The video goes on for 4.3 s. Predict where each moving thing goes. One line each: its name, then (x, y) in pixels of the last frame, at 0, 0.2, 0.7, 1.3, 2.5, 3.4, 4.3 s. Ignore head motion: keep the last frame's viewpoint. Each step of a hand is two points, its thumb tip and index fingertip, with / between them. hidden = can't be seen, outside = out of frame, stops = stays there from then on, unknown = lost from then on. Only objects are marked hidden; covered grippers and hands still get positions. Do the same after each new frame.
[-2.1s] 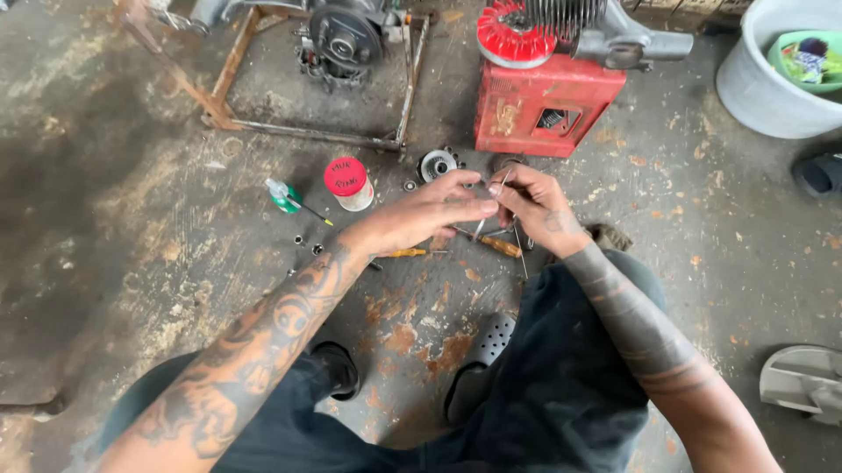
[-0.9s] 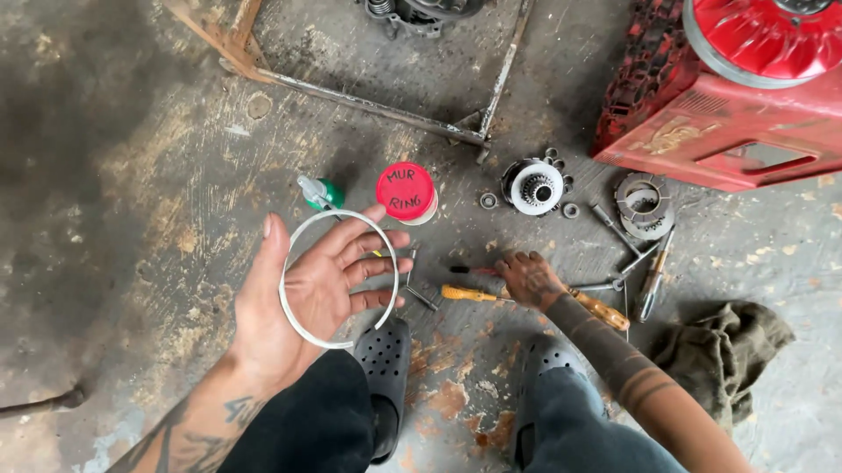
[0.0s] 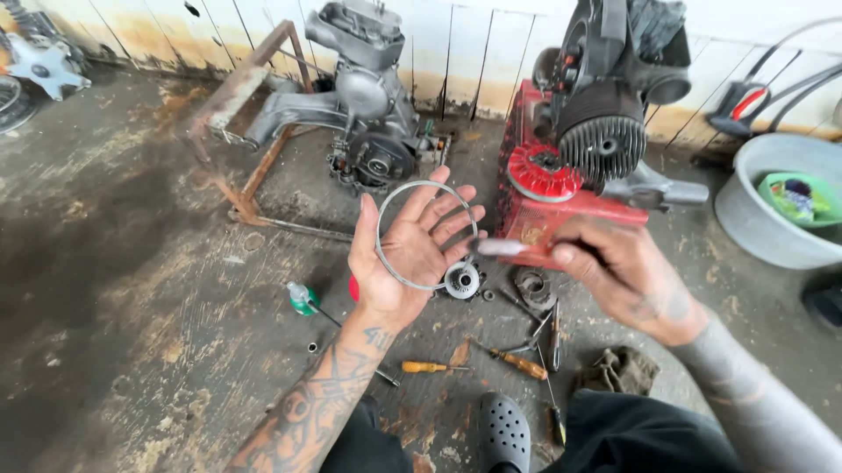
silver open metal snap ring: (426, 235) (430, 241) (435, 251) (433, 253) (446, 267) (471, 296) (491, 307)
red toothbrush with dark bristles: (537, 248) (514, 276) (508, 284) (506, 281) (524, 275) (547, 248) (516, 267)
left hand: (362, 198)/(448, 171) (373, 203)/(451, 178) (384, 217)/(458, 191) (383, 217)/(460, 198) (408, 224)/(482, 220) (443, 237)/(523, 265) (466, 251)/(537, 277)
right hand: (555, 258)/(552, 259) (533, 282)/(544, 279) (520, 291)/(535, 278) (513, 286)/(531, 272) (532, 277)/(547, 263) (554, 248)/(571, 240) (524, 269)/(536, 252)

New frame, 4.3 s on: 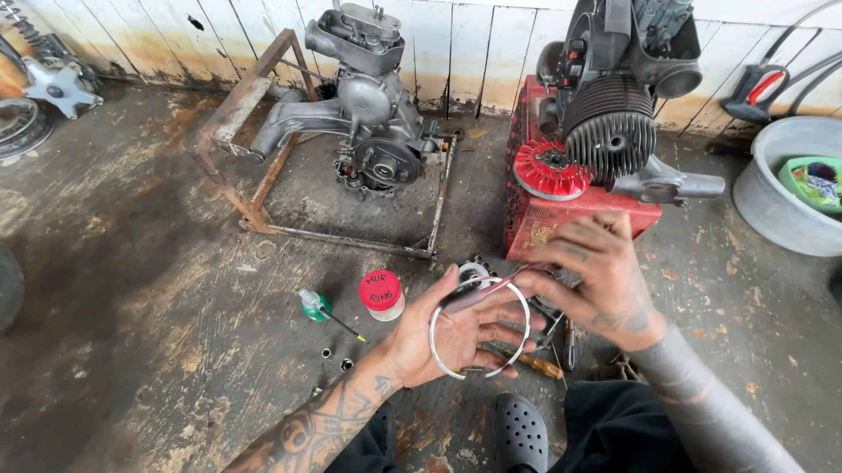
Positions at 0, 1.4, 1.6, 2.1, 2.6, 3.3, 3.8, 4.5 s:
silver open metal snap ring: (480, 327) (469, 311) (469, 309) (467, 304) (440, 284) (425, 279) (423, 279) (445, 317)
red toothbrush with dark bristles: (507, 281) (486, 311) (487, 308) (485, 302) (493, 310) (511, 297) (522, 275) (542, 266)
left hand: (450, 266)/(530, 290) (448, 257)/(510, 268) (444, 251)/(510, 263) (438, 248)/(506, 257) (395, 237)/(476, 230) (375, 239)/(453, 219) (368, 240)/(447, 219) (406, 258)/(484, 278)
right hand: (515, 284)/(528, 264) (490, 312)/(514, 287) (495, 305)/(518, 279) (496, 304)/(522, 277) (502, 311)/(525, 287) (519, 300)/(544, 281) (527, 281)/(553, 266) (548, 270)/(576, 258)

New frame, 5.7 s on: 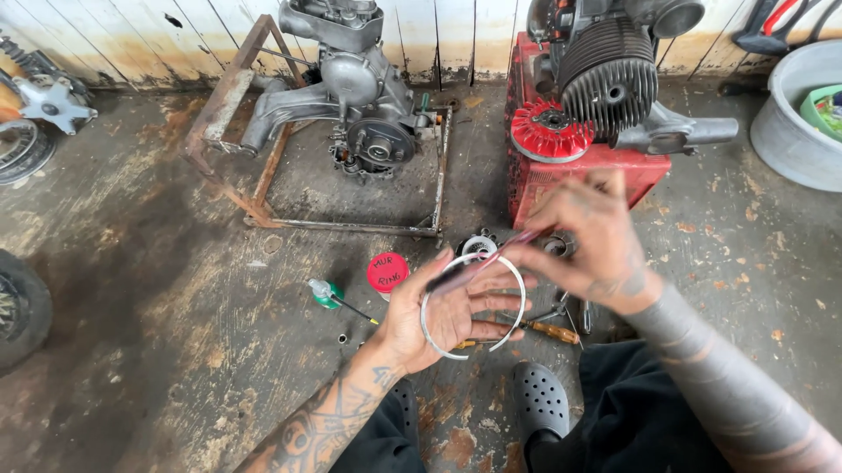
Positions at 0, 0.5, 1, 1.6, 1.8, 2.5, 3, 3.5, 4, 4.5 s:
silver open metal snap ring: (474, 305) (473, 299) (468, 295) (447, 275) (425, 263) (424, 269) (453, 276) (526, 291) (509, 294) (491, 278)
red toothbrush with dark bristles: (493, 258) (487, 261) (476, 293) (488, 298) (502, 279) (510, 267) (521, 249) (512, 255) stops
left hand: (444, 248)/(517, 261) (447, 249)/(516, 263) (446, 240)/(513, 259) (410, 229)/(485, 226) (376, 222)/(454, 205) (375, 226)/(454, 213) (400, 249)/(471, 227) (443, 273)/(474, 228) (512, 324)/(455, 232) (494, 303)/(480, 229)
right hand: (504, 257)/(533, 236) (495, 263)/(521, 242) (489, 296)/(514, 267) (492, 301)/(520, 275) (508, 280)/(541, 260) (512, 269)/(549, 252) (529, 242)/(565, 231) (520, 248)/(563, 240) (504, 245)/(536, 242) (507, 247)/(530, 242)

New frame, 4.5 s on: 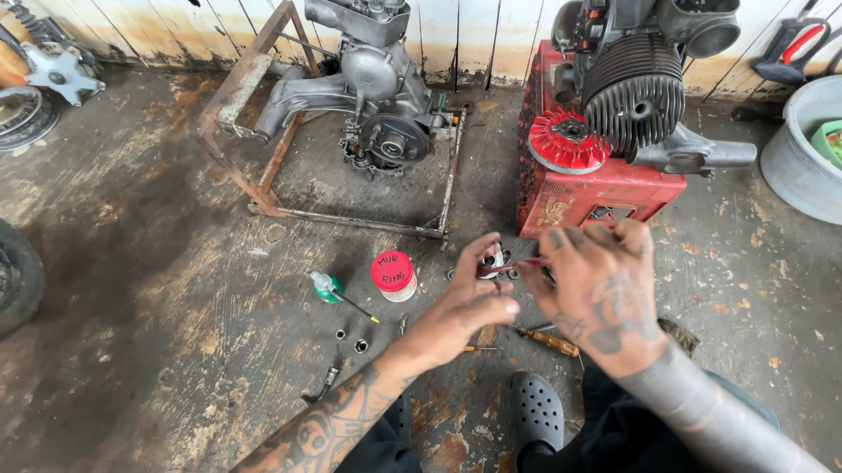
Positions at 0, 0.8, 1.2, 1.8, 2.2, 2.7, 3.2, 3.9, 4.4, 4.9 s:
silver open metal snap ring: (507, 284) (429, 265) (440, 275) (470, 311) (490, 314) (494, 309) (463, 270) (471, 244) (464, 257) (454, 257)
red toothbrush with dark bristles: (529, 263) (511, 291) (532, 269) (543, 247) (534, 244) (510, 270) (542, 250) (557, 249) (539, 250) (533, 238)
left hand: (511, 309)/(497, 234) (376, 242)/(470, 224) (386, 246)/(479, 239) (429, 254)/(527, 296) (451, 261)/(542, 297) (463, 261)/(537, 276) (416, 243)/(482, 218) (410, 231)/(475, 242) (409, 234)/(509, 255) (397, 236)/(501, 257)
right hand: (525, 254)/(549, 250) (515, 295)/(547, 275) (539, 269)/(568, 255) (553, 245)/(585, 230) (541, 249)/(574, 234) (522, 273)/(552, 253) (551, 256)/(570, 238) (524, 258)/(529, 253) (520, 264)/(514, 257) (536, 241)/(563, 228)

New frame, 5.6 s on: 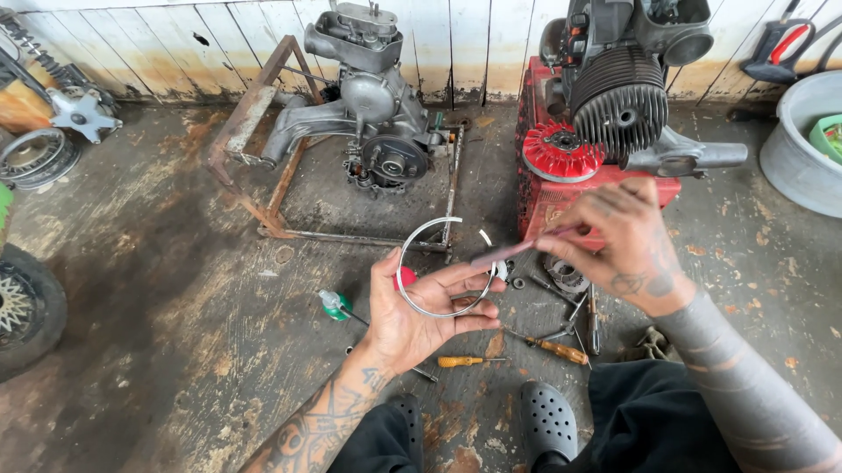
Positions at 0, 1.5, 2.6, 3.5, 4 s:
silver open metal snap ring: (447, 267) (431, 259) (482, 301) stops
red toothbrush with dark bristles: (531, 243) (530, 255) (497, 282) (537, 249) (526, 250)
left hand: (388, 247)/(495, 265) (373, 249)/(472, 235) (439, 266)/(514, 280) (435, 272)/(527, 280) (440, 274)/(529, 285)
right hand: (537, 238)/(561, 227) (530, 258)/(567, 248) (508, 286)/(528, 263) (547, 247)/(578, 238) (534, 251)/(563, 242)

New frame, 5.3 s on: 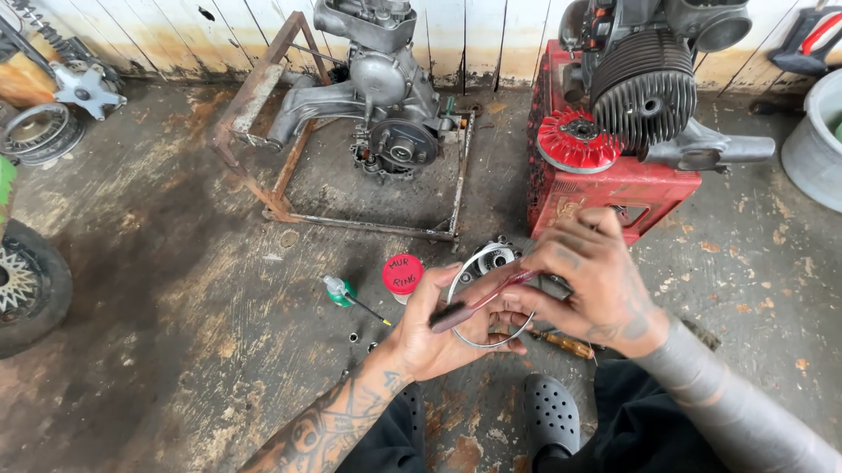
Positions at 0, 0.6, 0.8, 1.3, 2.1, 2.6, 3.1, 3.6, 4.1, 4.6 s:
silver open metal snap ring: (492, 296) (470, 277) (461, 271) (452, 269) (472, 285) (493, 297) (498, 296) (483, 282) (445, 260) (454, 267)
red toothbrush with dark bristles: (501, 286) (503, 309) (512, 299) (552, 250) (563, 243) (533, 245) (530, 244) (498, 300) (540, 262) (554, 252)
left hand: (454, 265)/(534, 266) (427, 255)/(516, 246) (413, 248)/(501, 243) (398, 245)/(492, 241) (420, 252)/(511, 269) (451, 264)/(535, 276) (454, 265)/(539, 275) (447, 254)/(526, 261) (395, 241)/(484, 233) (403, 244)/(498, 248)
right hand: (503, 298)/(530, 274) (508, 308)/(537, 287) (522, 302)/(552, 277) (556, 253)/(585, 245) (569, 252)/(591, 239) (538, 254)/(561, 239) (536, 253)/(559, 238) (510, 301)/(533, 282) (549, 263)/(582, 249) (564, 254)/(584, 242)

